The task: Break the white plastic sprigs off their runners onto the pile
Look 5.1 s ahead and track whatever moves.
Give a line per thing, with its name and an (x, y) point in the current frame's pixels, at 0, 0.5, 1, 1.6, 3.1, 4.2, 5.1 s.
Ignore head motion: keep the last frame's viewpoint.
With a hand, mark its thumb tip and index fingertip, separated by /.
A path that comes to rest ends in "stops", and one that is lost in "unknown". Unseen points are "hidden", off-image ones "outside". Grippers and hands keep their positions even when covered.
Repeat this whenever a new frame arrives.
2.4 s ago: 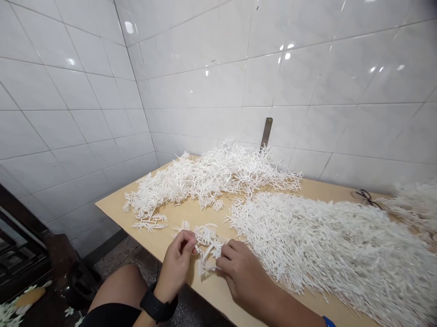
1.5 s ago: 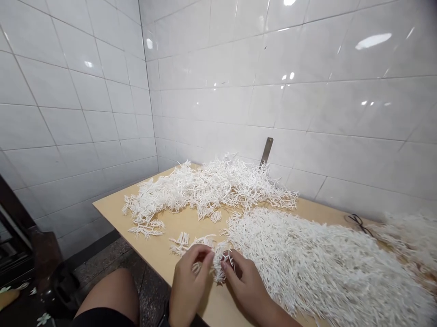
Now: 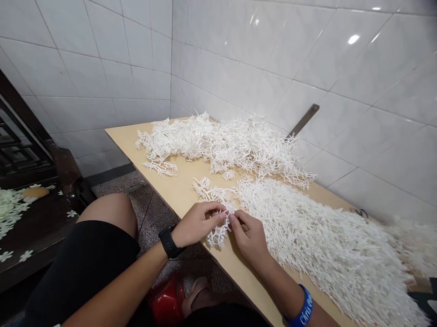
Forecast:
bunch of white plastic sprigs on runners: (220, 225) (223, 220) (222, 218) (220, 214) (222, 226) stops
left hand: (228, 216)/(229, 217) (224, 215)/(224, 220) (226, 216)/(228, 219) (218, 202)/(216, 207) (223, 215)/(219, 223) (220, 220)/(226, 218) (221, 219)/(223, 223)
right hand: (231, 216)/(233, 229) (232, 214)/(228, 225) (227, 215)/(233, 227) (226, 219)/(228, 239) (229, 219)/(225, 219) stops

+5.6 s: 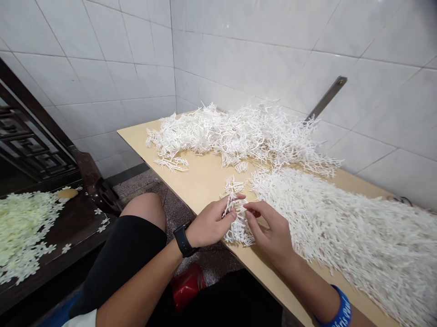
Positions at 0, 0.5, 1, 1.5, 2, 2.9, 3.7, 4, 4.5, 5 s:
bunch of white plastic sprigs on runners: (237, 222) (241, 224) (242, 220) (239, 223) (236, 222) (238, 225) (238, 228) (236, 228) (228, 209) (230, 210)
left hand: (236, 212)/(246, 198) (240, 223)/(249, 196) (246, 219)/(249, 200) (239, 213)/(243, 216) (235, 208)/(236, 211) (240, 206)/(236, 215) (241, 210)/(233, 223) (230, 199)/(223, 213) (227, 192)/(226, 200) (229, 195)/(237, 194)
right hand: (248, 212)/(242, 209) (238, 218)/(241, 219) (249, 213)/(253, 225) (246, 214)/(247, 226) (240, 229)/(241, 244) (262, 203)/(259, 211) (248, 211)/(249, 226) (251, 218)/(252, 231) (260, 208)/(248, 201) (261, 210)/(249, 197)

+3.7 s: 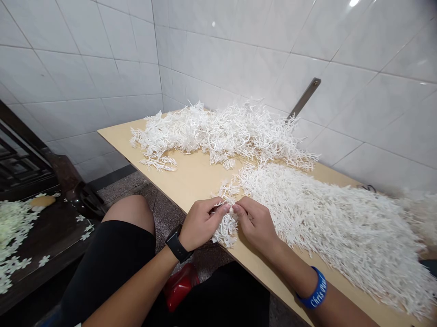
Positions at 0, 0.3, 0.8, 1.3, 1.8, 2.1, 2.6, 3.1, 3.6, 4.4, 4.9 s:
bunch of white plastic sprigs on runners: (226, 223) (223, 222) (216, 205) (218, 205) (223, 209) (222, 209) (224, 208) (223, 202) (221, 207) (214, 200) (218, 203)
left hand: (228, 205)/(221, 218) (218, 195)/(212, 209) (215, 188)/(214, 196) (216, 191)/(225, 190) (222, 204)/(233, 197) (221, 202)/(230, 199) (221, 204)/(229, 197) (220, 202)/(229, 191) (214, 203)/(226, 190) (209, 197)/(218, 184) (213, 200)/(223, 187)
right hand: (235, 205)/(236, 219) (237, 211)/(238, 224) (245, 202)/(234, 196) (247, 204)/(235, 192) (218, 217)/(219, 217) (221, 219)/(220, 219) (228, 212)/(224, 220) (219, 219)/(221, 224) (226, 223)/(231, 235) (224, 214)/(220, 200) (217, 219)/(224, 228)

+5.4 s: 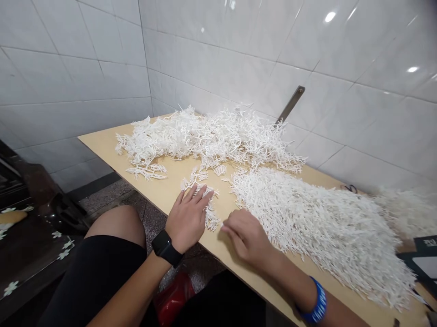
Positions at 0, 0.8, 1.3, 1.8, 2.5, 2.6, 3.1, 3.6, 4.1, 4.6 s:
right hand: (226, 228)/(226, 238) (208, 233)/(214, 228) (213, 249)/(231, 263) (243, 201)/(238, 201) (210, 231)/(214, 225) (210, 230)/(212, 214) (208, 234)/(214, 229) (207, 234)/(217, 235) (212, 238)/(218, 247) (214, 244)/(225, 255)

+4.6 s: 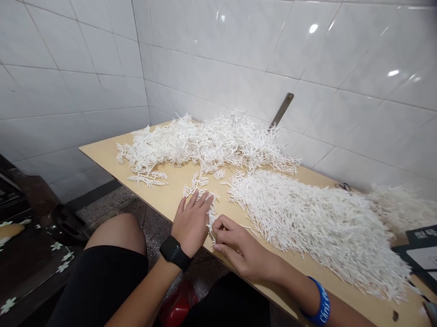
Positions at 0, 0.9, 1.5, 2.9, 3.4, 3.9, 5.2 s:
bunch of white plastic sprigs on runners: (212, 216) (215, 218) (214, 216) (217, 217) (216, 221) (216, 224) (208, 218)
left hand: (204, 213)/(213, 197) (207, 211)/(214, 196) (205, 212)/(214, 196) (225, 218)/(223, 215) (226, 220)/(224, 222) (216, 214)/(225, 205) (201, 205)/(211, 201)
right hand: (217, 245)/(229, 255) (216, 239)/(224, 243) (216, 278)/(232, 297) (226, 221)/(228, 230) (232, 218)/(227, 222) (250, 213)/(237, 208) (235, 215)/(229, 214)

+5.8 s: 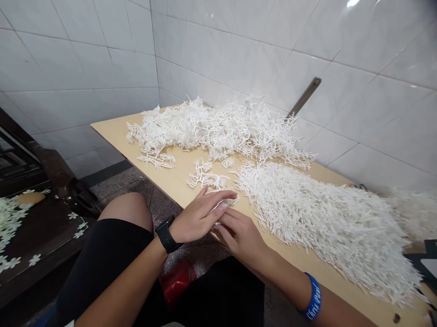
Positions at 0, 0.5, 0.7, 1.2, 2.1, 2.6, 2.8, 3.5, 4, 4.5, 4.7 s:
bunch of white plastic sprigs on runners: (222, 207) (218, 207) (220, 207) (220, 200) (228, 207) (224, 203) (224, 203) (213, 187) (215, 187) (218, 199) (219, 201)
left hand: (226, 205)/(238, 196) (215, 197)/(225, 202) (223, 195)/(228, 194) (219, 204)/(228, 194) (230, 208)/(228, 210) (226, 203)/(226, 202) (228, 209)/(230, 197) (214, 184)/(217, 199) (215, 183)/(222, 188) (226, 200)/(240, 189) (227, 201)/(240, 189)
right hand: (217, 225)/(211, 223) (248, 222)/(236, 228) (264, 195)/(253, 183) (256, 190)/(252, 194) (236, 202)/(233, 211) (233, 208)/(229, 202) (229, 210)/(227, 215) (223, 224)/(227, 243) (269, 197)/(262, 172) (222, 212)/(221, 206) (222, 214)/(222, 214)

